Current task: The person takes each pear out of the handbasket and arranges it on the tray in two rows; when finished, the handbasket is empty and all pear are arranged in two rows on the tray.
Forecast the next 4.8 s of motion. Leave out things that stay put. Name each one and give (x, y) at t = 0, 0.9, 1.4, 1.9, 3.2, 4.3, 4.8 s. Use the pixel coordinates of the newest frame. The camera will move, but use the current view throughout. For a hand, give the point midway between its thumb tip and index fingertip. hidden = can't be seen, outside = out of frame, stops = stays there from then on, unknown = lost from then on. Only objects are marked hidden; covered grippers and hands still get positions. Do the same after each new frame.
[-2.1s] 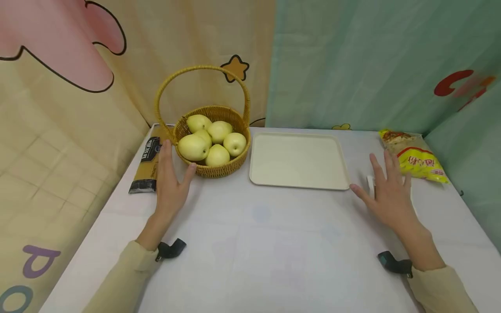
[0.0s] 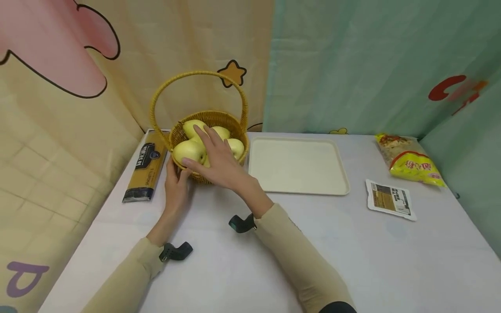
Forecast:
pale yellow pear: (188, 153) (186, 153) (192, 140) (224, 117) (265, 140) (259, 146) (259, 146)
right hand: (186, 144) (179, 150) (187, 138) (221, 113) (262, 137) (253, 121) (228, 131)

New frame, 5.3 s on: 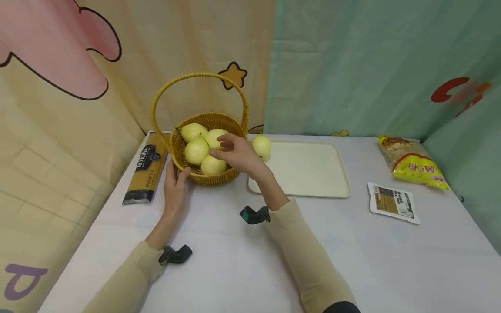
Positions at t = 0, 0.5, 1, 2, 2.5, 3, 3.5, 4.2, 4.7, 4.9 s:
pale yellow pear: (213, 164) (208, 164) (203, 163) (240, 138) (287, 139) (291, 148) stops
right hand: (212, 145) (203, 154) (199, 159) (238, 133) (286, 132) (292, 140) (294, 138) (294, 130) (285, 124) (276, 125)

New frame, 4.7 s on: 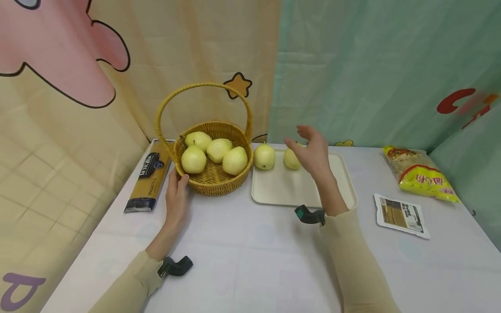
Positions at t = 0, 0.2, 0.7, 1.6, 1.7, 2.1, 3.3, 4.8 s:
pale yellow pear: (193, 160) (193, 160) (193, 160) (193, 160) (192, 158) (193, 160) (197, 164) (302, 143)
right hand: (290, 133) (281, 133) (245, 145) (193, 148) (193, 149) (193, 152) (194, 155) (303, 137)

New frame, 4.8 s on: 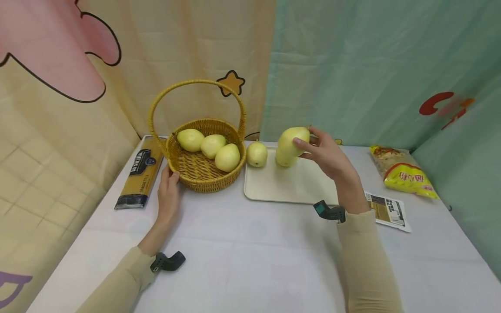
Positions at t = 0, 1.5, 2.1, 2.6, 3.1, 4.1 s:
pale yellow pear: (294, 142) (323, 156) stops
right hand: (295, 135) (323, 148) (329, 138) (316, 129) (274, 141) (221, 145)

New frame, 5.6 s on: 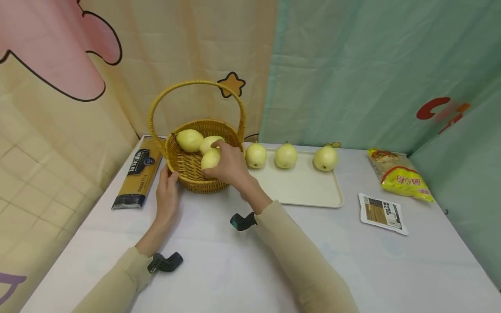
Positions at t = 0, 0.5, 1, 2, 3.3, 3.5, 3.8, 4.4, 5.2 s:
pale yellow pear: (211, 161) (232, 154) (251, 177) (255, 182) stops
pale yellow pear: (211, 145) (211, 145) (211, 145) (211, 145) (213, 146) (212, 146) (211, 145) (205, 150) (200, 150)
right hand: (205, 158) (224, 151) (246, 167) (253, 167) (209, 140) (206, 138) (205, 140) (199, 147) (196, 148)

